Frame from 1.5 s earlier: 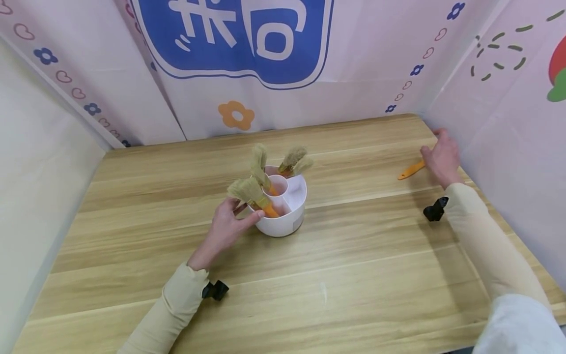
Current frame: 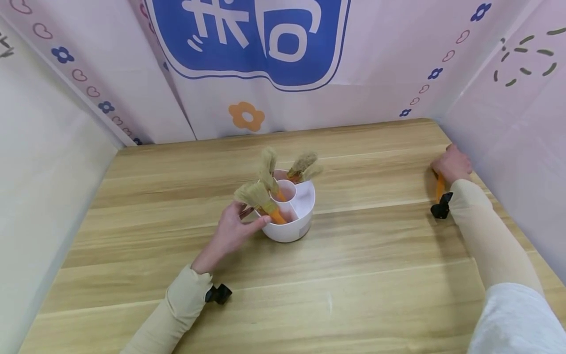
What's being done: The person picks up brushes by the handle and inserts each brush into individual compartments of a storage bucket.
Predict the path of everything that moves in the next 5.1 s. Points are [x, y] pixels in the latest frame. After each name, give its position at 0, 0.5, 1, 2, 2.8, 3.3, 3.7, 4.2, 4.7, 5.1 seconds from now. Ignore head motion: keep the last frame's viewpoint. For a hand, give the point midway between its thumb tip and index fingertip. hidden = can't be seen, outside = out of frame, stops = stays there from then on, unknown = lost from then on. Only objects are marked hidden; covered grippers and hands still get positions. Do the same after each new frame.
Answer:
orange-handled bristle brush: [440, 175] [439, 171] [425, 168] [409, 172] [391, 176] [376, 177] [362, 179] [351, 177] [335, 170] [318, 164]
right hand: [434, 158] [428, 149] [416, 141] [401, 141] [380, 152] [367, 154] [354, 155] [346, 152] [333, 147] [321, 140]

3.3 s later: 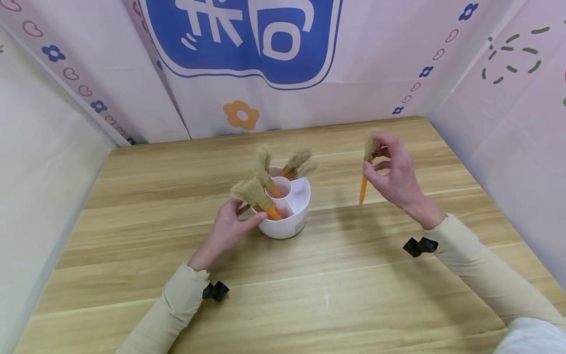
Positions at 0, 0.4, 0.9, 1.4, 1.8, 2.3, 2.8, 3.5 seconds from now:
orange-handled bristle brush: [366, 168] [354, 169] [345, 167] [330, 160] [316, 153] [297, 151] [282, 168] hidden
right hand: [360, 150] [347, 151] [340, 149] [326, 143] [314, 136] [293, 135] [273, 157] unknown

